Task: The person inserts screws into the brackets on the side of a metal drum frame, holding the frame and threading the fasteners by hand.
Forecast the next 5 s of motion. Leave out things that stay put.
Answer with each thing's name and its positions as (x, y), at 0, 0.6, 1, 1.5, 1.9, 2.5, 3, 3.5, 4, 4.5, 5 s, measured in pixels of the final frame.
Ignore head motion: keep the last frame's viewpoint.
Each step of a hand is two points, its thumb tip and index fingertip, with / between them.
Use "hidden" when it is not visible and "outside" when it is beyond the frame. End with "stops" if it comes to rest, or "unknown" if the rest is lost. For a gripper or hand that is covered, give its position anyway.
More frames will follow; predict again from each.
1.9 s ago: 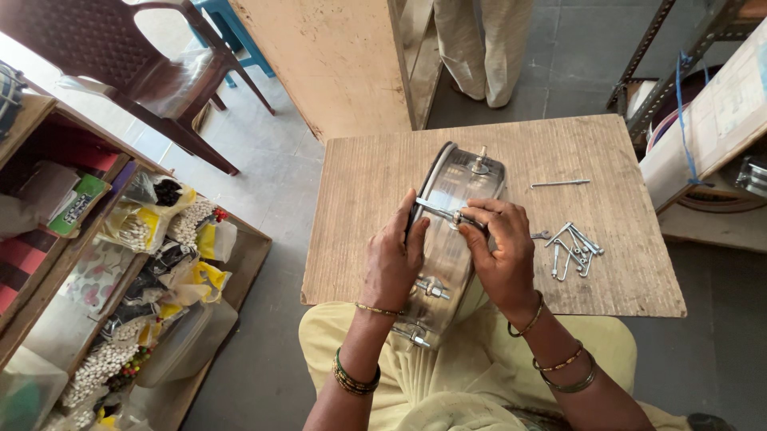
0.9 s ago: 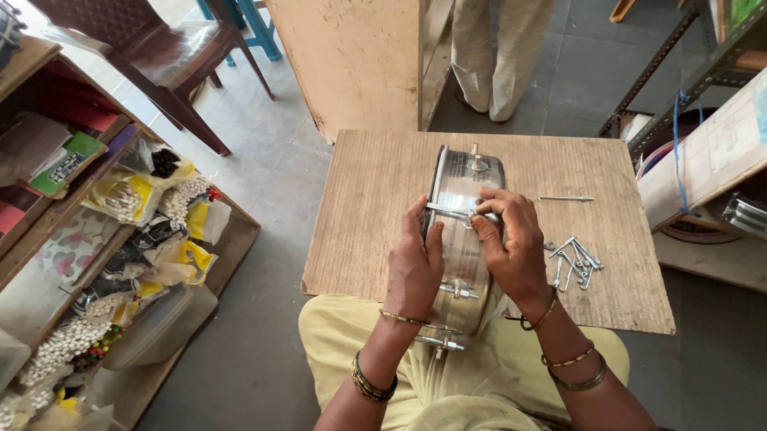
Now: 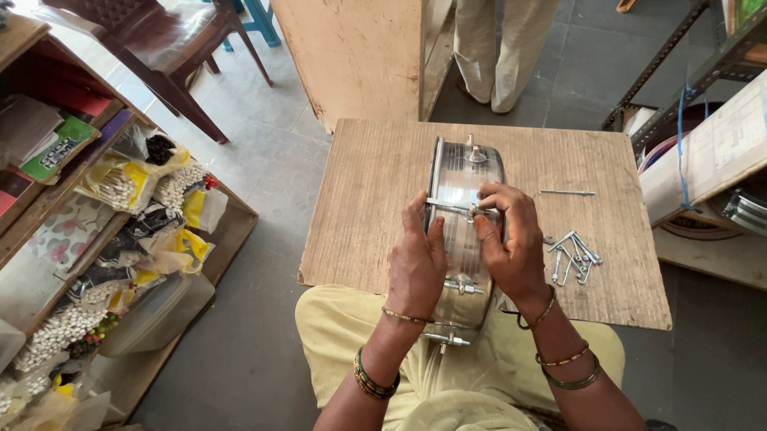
metal drum frame: (465, 239) (467, 236) (473, 234) (476, 235) (481, 234) (485, 231) (487, 231) (483, 235) (464, 258) (448, 272) (446, 276)
silver hook screw: (451, 206) (459, 199) (461, 197) (466, 195) (471, 191) (476, 187) (478, 189) (475, 186) (460, 229) (464, 288) (464, 288)
left hand: (439, 221)/(421, 192) (449, 214)/(430, 186) (449, 215)/(431, 184) (452, 211)/(434, 180) (458, 207)/(441, 176) (462, 204)/(445, 173) (466, 207)/(446, 173) (462, 203)/(444, 171) (446, 198)/(428, 167) (421, 217)/(409, 190) (429, 228)/(414, 208)
right hand: (477, 212)/(486, 201) (489, 202)/(491, 200) (485, 203)/(490, 196) (490, 202)/(495, 194) (497, 198)/(501, 190) (498, 195)/(503, 186) (501, 200)/(505, 188) (501, 193)/(503, 187) (479, 237)/(482, 226) (472, 209)/(482, 187) (453, 203)/(455, 194)

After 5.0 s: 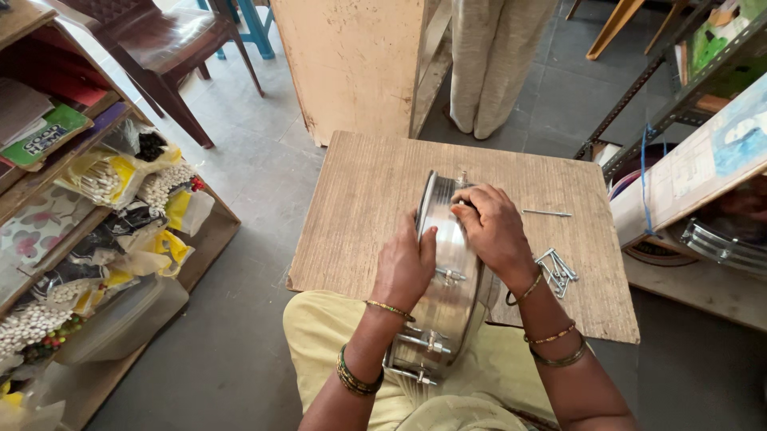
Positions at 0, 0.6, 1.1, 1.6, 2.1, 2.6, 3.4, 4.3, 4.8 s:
metal drum frame: (446, 275) (463, 285) (478, 257) (476, 228) (502, 233) (517, 241) (496, 242) (482, 246) (478, 244)
silver hook screw: hidden hidden hidden hidden hidden (564, 285) (560, 219) (479, 187) (497, 199)
left hand: (431, 230)/(417, 212) (453, 240)/(444, 220) (454, 242)/(445, 218) (436, 239)/(424, 215) (464, 244)/(455, 219) (480, 241)/(472, 215) (466, 237)/(458, 205) (457, 237)/(449, 205) (442, 234)/(430, 203)
right hand: (455, 207)/(456, 199) (483, 224)/(491, 218) (482, 223)/(496, 213) (606, 248)/(612, 241) (565, 288)/(572, 283) (555, 287)/(560, 288) (571, 218)/(579, 208) (480, 192)/(479, 179) (512, 179)/(510, 172)

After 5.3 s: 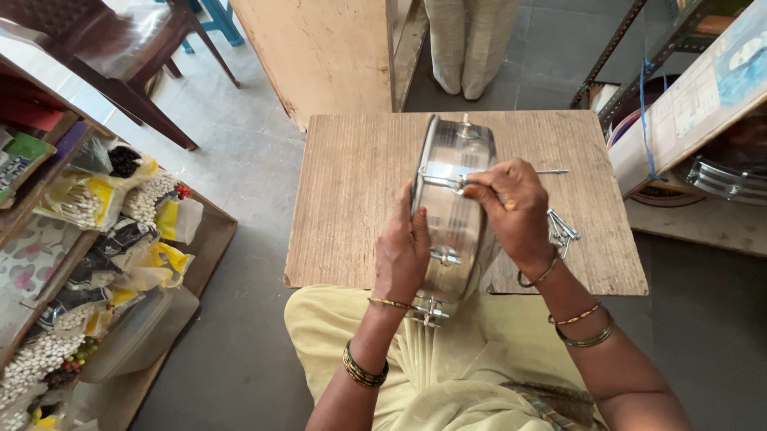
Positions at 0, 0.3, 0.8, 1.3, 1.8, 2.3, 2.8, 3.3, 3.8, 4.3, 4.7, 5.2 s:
metal drum frame: (453, 215) (456, 217) (462, 221) (466, 223) (474, 223) (464, 215) (457, 217) (452, 233) (457, 235) (455, 235) (452, 234) (446, 234)
silver hook screw: (443, 180) (439, 175) (451, 180) (457, 188) (459, 189) (441, 205) (421, 220) (420, 228) (430, 222) stops
small silver nut: hidden hidden hidden hidden hidden hidden (574, 239) (560, 239) (545, 230) (484, 232) (473, 232) (469, 228)
left hand: (421, 210)/(407, 180) (425, 210)/(412, 180) (435, 216)/(408, 175) (433, 218)/(425, 168) (444, 206)/(438, 162) (437, 197)/(425, 163) (420, 216)/(395, 179) (413, 227)/(389, 194) (428, 227)/(396, 182) (423, 225)/(401, 182) (420, 225)/(399, 185) (419, 229)/(395, 187)
right hand: (465, 191)/(472, 178) (462, 188)/(475, 174) (480, 190)/(501, 177) (485, 197)/(506, 188) (493, 200)/(503, 191) (494, 216)/(510, 208) (572, 243)/(573, 237) (563, 243)/(563, 243) (544, 231)/(548, 225) (485, 236)/(486, 223) (471, 238)/(475, 225) (466, 233)/(473, 219)

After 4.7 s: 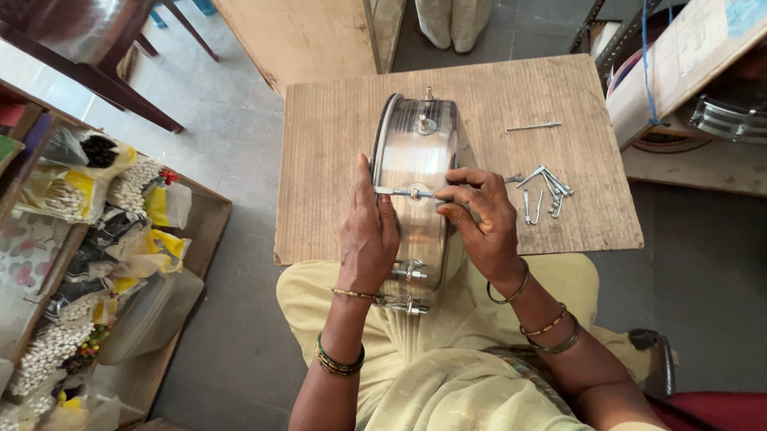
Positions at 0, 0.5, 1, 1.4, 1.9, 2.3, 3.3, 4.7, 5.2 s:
metal drum frame: (418, 204) (413, 204) (414, 198) (402, 196) (401, 198) (416, 202) (422, 187) (417, 195) (414, 196)
silver hook screw: (399, 193) (397, 193) (400, 191) (399, 188) (397, 190) (409, 193) (410, 184) (392, 195) (384, 195)
left hand: (384, 198)/(358, 157) (384, 201)/(354, 159) (386, 202)/(352, 157) (384, 194)/(350, 152) (383, 196)/(348, 153) (394, 199)/(360, 155) (395, 193)/(370, 147) (381, 200)/(360, 158) (378, 197)/(353, 159)
right hand: (437, 207)/(441, 193) (431, 203)/(437, 186) (425, 195)/(432, 188) (428, 189)/(439, 183) (428, 193)/(441, 184) (436, 193)/(447, 189) (475, 217)/(458, 178) (442, 220)/(439, 194) (438, 224)/(436, 198)

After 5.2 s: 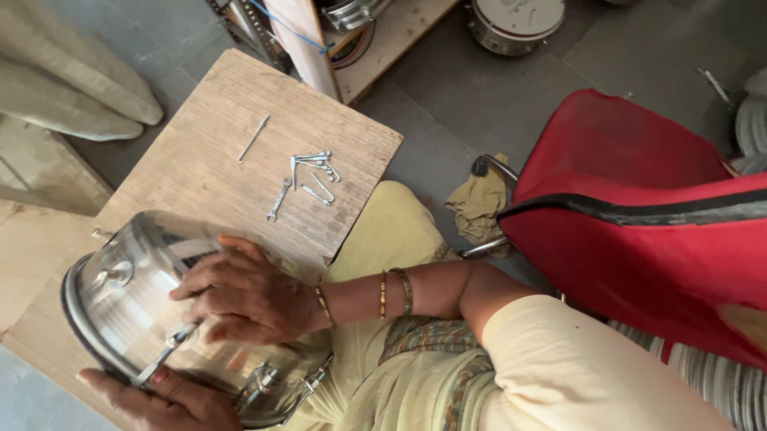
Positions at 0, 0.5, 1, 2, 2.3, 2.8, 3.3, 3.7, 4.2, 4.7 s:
metal drum frame: (192, 321) (197, 314) (195, 308) (176, 318) (183, 324) stops
silver hook screw: (161, 357) (168, 352) (171, 343) (164, 329) (169, 330) stops
small silver nut: (188, 330) (195, 327) (195, 319) (190, 304) (209, 296) (205, 293) stops
left hand: (155, 368)/(84, 375) (163, 365)/(98, 370) (165, 362)/(96, 358) (157, 345)/(79, 346) (171, 344)/(90, 349) stops
right hand: (209, 345)/(194, 317) (209, 340)/(193, 316) (216, 342)/(195, 312) (210, 312)/(183, 291) (208, 307)/(195, 297) (189, 311)/(190, 294) (190, 306)/(192, 291) (194, 306)/(191, 291) (191, 314)/(188, 294) (188, 311)/(186, 299)

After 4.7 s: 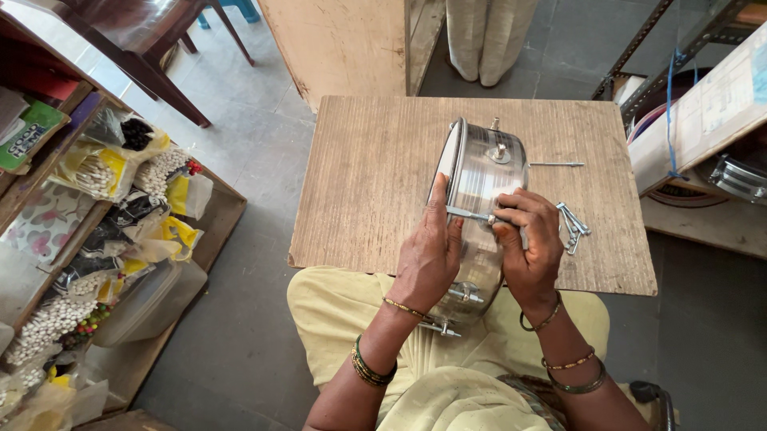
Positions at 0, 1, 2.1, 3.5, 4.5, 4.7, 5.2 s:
metal drum frame: (479, 223) (481, 223) (481, 211) (466, 212) (457, 233) (449, 244) (433, 251)
silver hook screw: (458, 293) (458, 293) (458, 293) (438, 286) (432, 318) stops
silver hook screw: (470, 214) (470, 217) (517, 205) (460, 208) (456, 244) stops
small silver nut: (499, 220) (498, 221) (511, 214) (479, 223) stops
left hand: (459, 221)/(435, 174) (456, 222)/(433, 176) (453, 215)/(435, 171) (432, 225)/(410, 186) (441, 166)/(415, 135) (417, 193)/(395, 159) (388, 217)/(364, 181)
right hand: (492, 221)/(497, 214) (492, 221)/(497, 217) (487, 218)/(495, 209) (444, 299)/(457, 291) (530, 251)/(520, 245) (516, 227)/(507, 228) (463, 227)/(450, 220)

